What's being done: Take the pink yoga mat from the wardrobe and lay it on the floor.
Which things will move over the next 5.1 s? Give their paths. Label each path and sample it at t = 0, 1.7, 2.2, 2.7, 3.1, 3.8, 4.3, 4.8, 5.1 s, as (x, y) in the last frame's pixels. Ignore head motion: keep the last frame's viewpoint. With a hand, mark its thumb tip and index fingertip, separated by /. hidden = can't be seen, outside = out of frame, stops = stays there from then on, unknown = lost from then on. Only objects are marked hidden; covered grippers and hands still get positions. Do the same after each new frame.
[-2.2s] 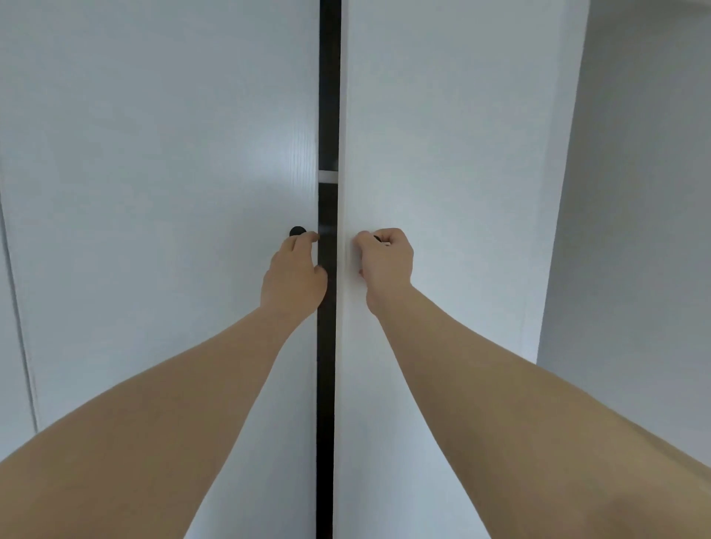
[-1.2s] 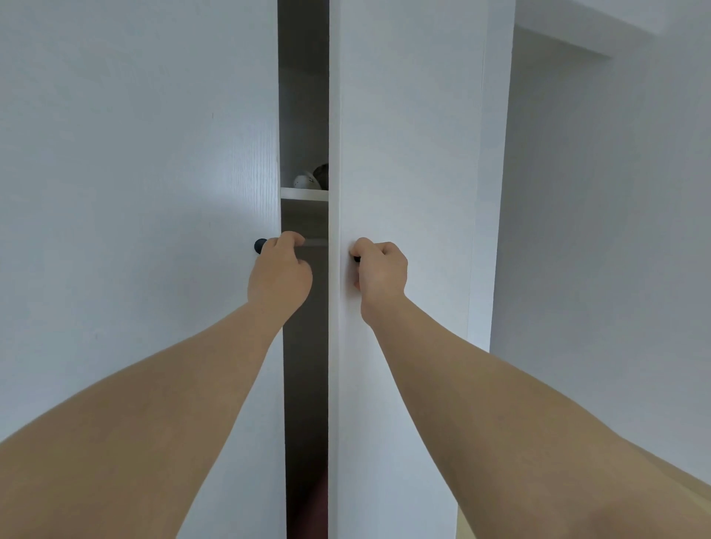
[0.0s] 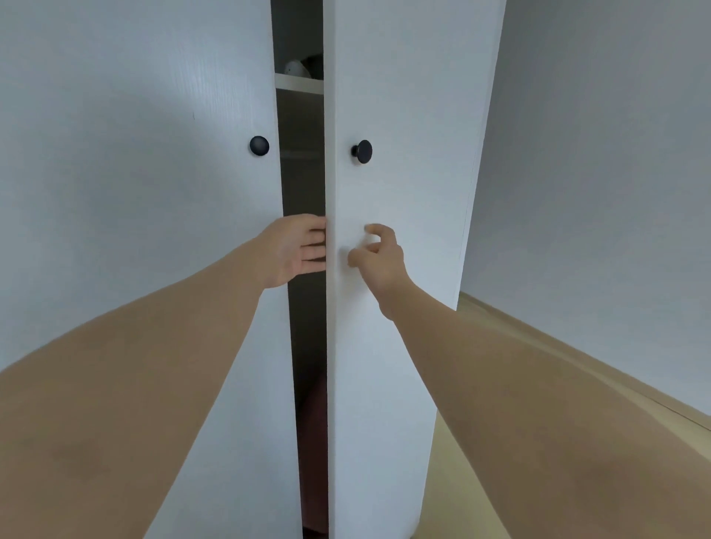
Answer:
white wardrobe door with black knob: (402, 222) (544, 351) (532, 372) stops
pink yoga mat: (314, 456) (314, 456) (314, 456) (314, 456) (314, 456) (360, 389) (362, 392) (386, 365) (398, 355)
left hand: (329, 225)/(341, 226) (504, 378)/(517, 390) (441, 401)/(453, 410) (364, 379)/(370, 374) (358, 382)/(358, 374) (337, 403)/(310, 391) (336, 403)/(325, 401) (364, 379)/(353, 381) (381, 370)/(370, 374)
right hand: (350, 254)/(364, 226) (657, 401)/(679, 401) unknown

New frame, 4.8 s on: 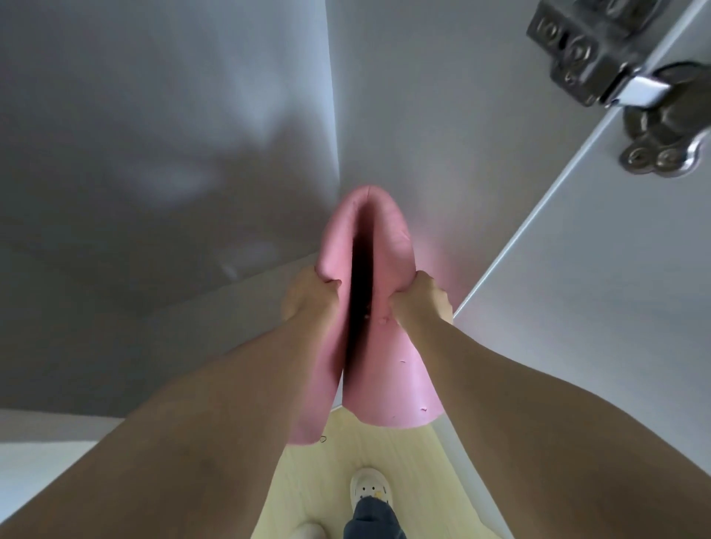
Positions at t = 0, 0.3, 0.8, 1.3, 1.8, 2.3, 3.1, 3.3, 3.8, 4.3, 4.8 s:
pink yoga mat: (361, 311) (376, 326) (391, 467) outside outside outside outside outside outside outside outside
left hand: (335, 278)/(317, 274) (364, 278)/(343, 277) (398, 425)/(382, 385) outside outside outside outside outside outside outside outside
right hand: (405, 305)/(407, 290) (421, 309)/(421, 293) (449, 476)/(454, 445) outside outside outside unknown

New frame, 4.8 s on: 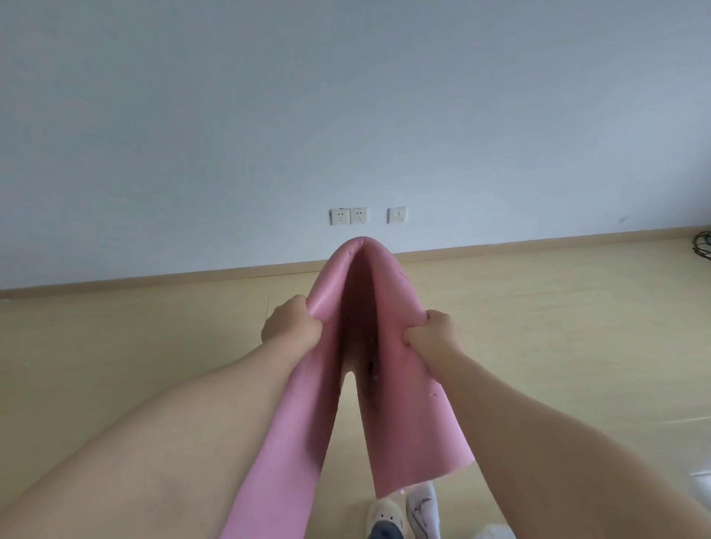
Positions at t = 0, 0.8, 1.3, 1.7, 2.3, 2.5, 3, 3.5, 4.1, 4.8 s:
pink yoga mat: (361, 350) (406, 285) (419, 273) (427, 232) (418, 290) (416, 299) (409, 302) (413, 313) (416, 335) (416, 335)
left hand: (318, 320)/(307, 314) (380, 245)/(374, 242) (390, 227)/(385, 227) (387, 196)/(388, 196) (388, 282)/(389, 282) (388, 295)/(390, 289) (359, 292)/(355, 305) (390, 314)/(376, 313) (399, 351)/(397, 352) (370, 355)/(370, 351)
right hand: (410, 338)/(409, 331) (455, 259)/(456, 255) (480, 241)/(475, 239) (496, 210)/(487, 206) (464, 307)/(471, 300) (448, 313)/(452, 289) (439, 312)/(429, 301) (432, 336)/(421, 328) (426, 365)/(425, 357) (388, 372)/(390, 364)

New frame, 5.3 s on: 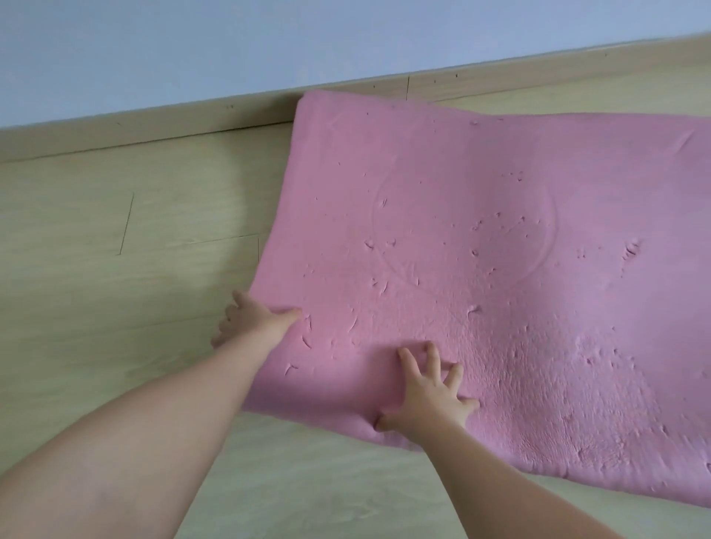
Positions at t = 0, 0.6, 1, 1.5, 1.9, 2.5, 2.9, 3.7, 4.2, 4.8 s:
pink yoga mat: (494, 283) (591, 280) (583, 282) (579, 283) (512, 278) (493, 287) (510, 325) (490, 385) (325, 376) (417, 387)
left hand: (295, 311)/(235, 298) (440, 376)/(453, 337) (402, 302)/(387, 309) (429, 289)/(406, 289) (370, 337)/(359, 329) (345, 280)/(340, 295) (357, 386)/(353, 390) (320, 426)/(299, 409) (152, 516)/(133, 508) (327, 510)/outside
right hand: (376, 420)/(400, 345) (439, 301)/(455, 301) (428, 370)/(460, 339) (421, 376)/(469, 340) (397, 431)/(425, 360) (416, 409)/(422, 381) (391, 504)/(401, 411) outside/(371, 495) outside outside/(436, 518)

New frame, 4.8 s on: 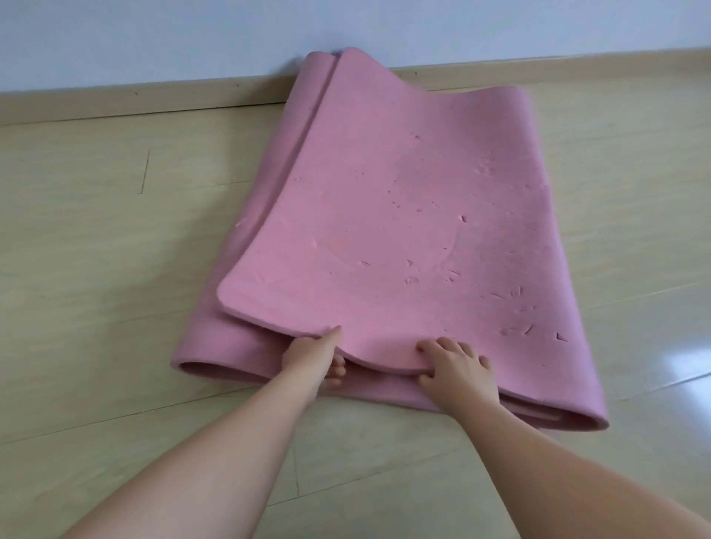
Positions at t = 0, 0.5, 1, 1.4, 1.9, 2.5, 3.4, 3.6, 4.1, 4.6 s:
pink yoga mat: (400, 250) (399, 242) (495, 208) outside (616, 233) (575, 236) (560, 238) (546, 227) (475, 241) (490, 237)
left hand: (340, 328)/(342, 352) (425, 256)/(412, 219) (622, 206)/(608, 154) outside outside (590, 343)/(579, 322) (570, 303)/(588, 307) (549, 277)/(575, 283) (430, 266)/(446, 258) (460, 256)/(478, 264)
right hand: (426, 372)/(417, 340) (459, 297)/(456, 310) (676, 260)/(667, 268) outside outside (595, 342)/(586, 348) (587, 357)/(572, 347) (552, 333)/(536, 324) (481, 346)/(469, 349) (492, 367)/(491, 363)

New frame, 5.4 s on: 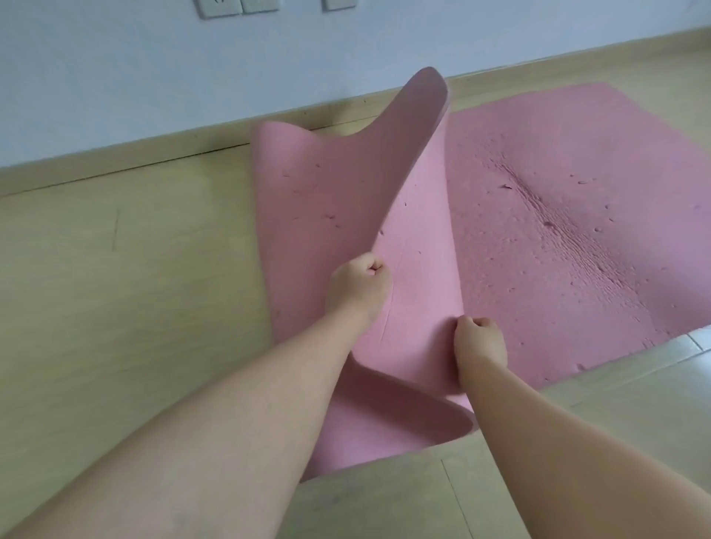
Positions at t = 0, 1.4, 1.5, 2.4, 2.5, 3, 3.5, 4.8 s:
pink yoga mat: (455, 256) (92, 378) (130, 373) (286, 335) (296, 332) (334, 315) (400, 293) (434, 304)
left hand: (379, 273)/(388, 284) outside outside (233, 502)/(211, 427) (242, 519)/(230, 434) (289, 464)/(266, 406) (352, 464)/(348, 401) (349, 467)/(373, 411)
right hand: (463, 325)/(457, 324) outside outside/(8, 507) (293, 461)/(321, 449) (312, 452)/(337, 442) (359, 426)/(367, 422) (438, 401)/(441, 401) (470, 419)/(474, 415)

